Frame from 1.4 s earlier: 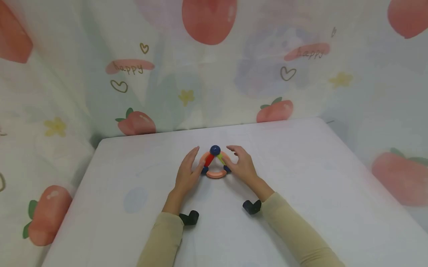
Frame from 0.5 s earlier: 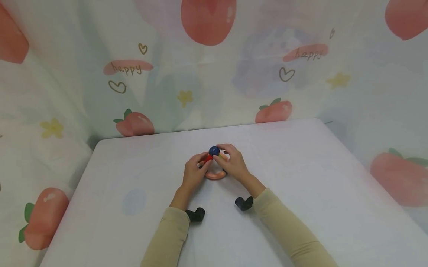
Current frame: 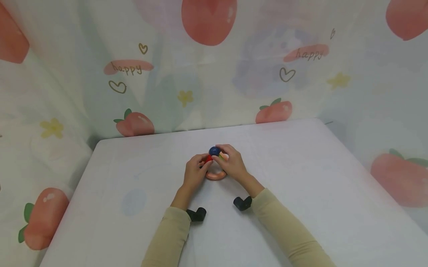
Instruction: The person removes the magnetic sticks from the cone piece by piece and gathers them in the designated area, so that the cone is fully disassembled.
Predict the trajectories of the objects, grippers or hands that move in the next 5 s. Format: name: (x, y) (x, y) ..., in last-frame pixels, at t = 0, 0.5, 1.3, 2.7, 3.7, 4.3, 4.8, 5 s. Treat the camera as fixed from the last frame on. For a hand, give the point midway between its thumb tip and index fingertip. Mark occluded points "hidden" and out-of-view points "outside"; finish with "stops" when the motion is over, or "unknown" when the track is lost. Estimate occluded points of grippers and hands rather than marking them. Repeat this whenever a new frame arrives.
yellow-green magnetic stick: (221, 156) (220, 157) hidden hidden (222, 159) (225, 159) (231, 162) (234, 163)
left hand: (219, 157) (218, 158) (214, 159) (224, 150) stops
right hand: (222, 152) (222, 152) (223, 152) (224, 153) (228, 160) (231, 160) (238, 162) (240, 164)

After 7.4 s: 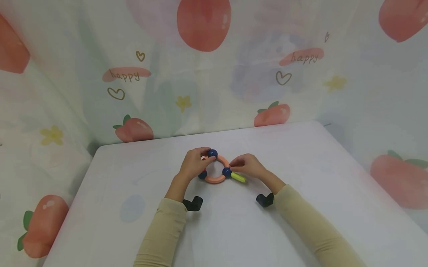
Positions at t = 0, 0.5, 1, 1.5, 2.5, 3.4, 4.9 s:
blue magnetic ball: (212, 154) (209, 152) (210, 152) (210, 153) (211, 156) (196, 151) (193, 153)
yellow-green magnetic stick: (238, 177) (228, 184) (225, 187) (223, 194) stops
curved orange magnetic stick: (224, 161) (223, 164) (224, 168) (225, 175) stops
left hand: (221, 153) (218, 152) (218, 152) (218, 154) (220, 156) (203, 149) (201, 152)
right hand: (237, 167) (230, 175) (225, 159) (219, 155) (221, 159) (223, 163) (228, 166)

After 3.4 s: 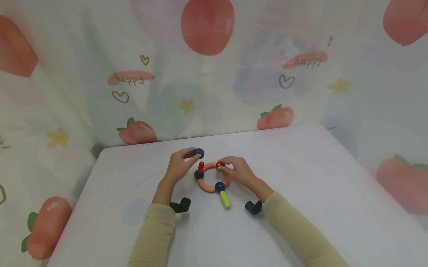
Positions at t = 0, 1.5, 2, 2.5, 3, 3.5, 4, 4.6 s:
yellow-green magnetic stick: (225, 200) (225, 200) (225, 200) (225, 200) (225, 200) (224, 201) (222, 211) (221, 212)
left hand: (206, 152) (204, 154) (204, 154) (198, 151) (207, 172) (208, 173) (206, 178) (205, 179)

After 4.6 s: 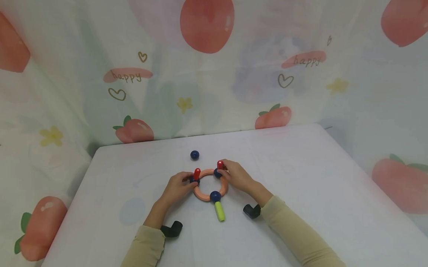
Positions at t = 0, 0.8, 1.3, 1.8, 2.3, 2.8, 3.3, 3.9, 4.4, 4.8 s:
red magnetic stick: (197, 174) (197, 174) (197, 174) (197, 174) (197, 174) (197, 174) (197, 174) (196, 173) (197, 174) (199, 158)
red magnetic stick: (220, 165) (235, 161) (244, 165) (246, 167) stops
right hand: (226, 169) (241, 167) (251, 171) (254, 173) (254, 173) (243, 166) (212, 172) (201, 175) (201, 174) (205, 160)

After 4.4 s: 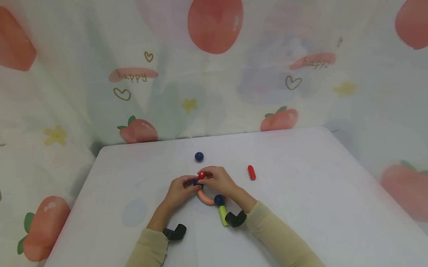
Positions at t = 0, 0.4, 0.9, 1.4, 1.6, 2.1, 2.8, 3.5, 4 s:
red magnetic stick: (201, 176) (204, 160) (216, 162) (228, 161) (235, 161) (249, 160) (261, 166) (258, 172) (256, 169)
left hand: (207, 181) (207, 181) (208, 181) (208, 181) (208, 181) (208, 181) (206, 176) (228, 199) (228, 200)
right hand: (206, 176) (210, 163) (221, 163) (233, 161) (240, 160) (255, 161) (269, 163) (266, 170) (260, 176)

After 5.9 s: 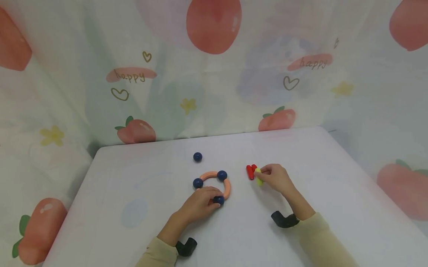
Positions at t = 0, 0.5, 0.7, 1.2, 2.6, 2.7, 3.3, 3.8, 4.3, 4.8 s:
curved orange magnetic stick: (227, 188) (227, 188) (227, 188) (227, 188) (229, 197) stops
left hand: (229, 200) (229, 199) (228, 200) (229, 201) (234, 180) (234, 180) (232, 180) (231, 178) (228, 207) (229, 207)
right hand: (265, 173) (269, 164) (267, 166) (268, 165) (236, 187) (236, 187) (237, 189) (239, 191) (240, 200) (239, 199)

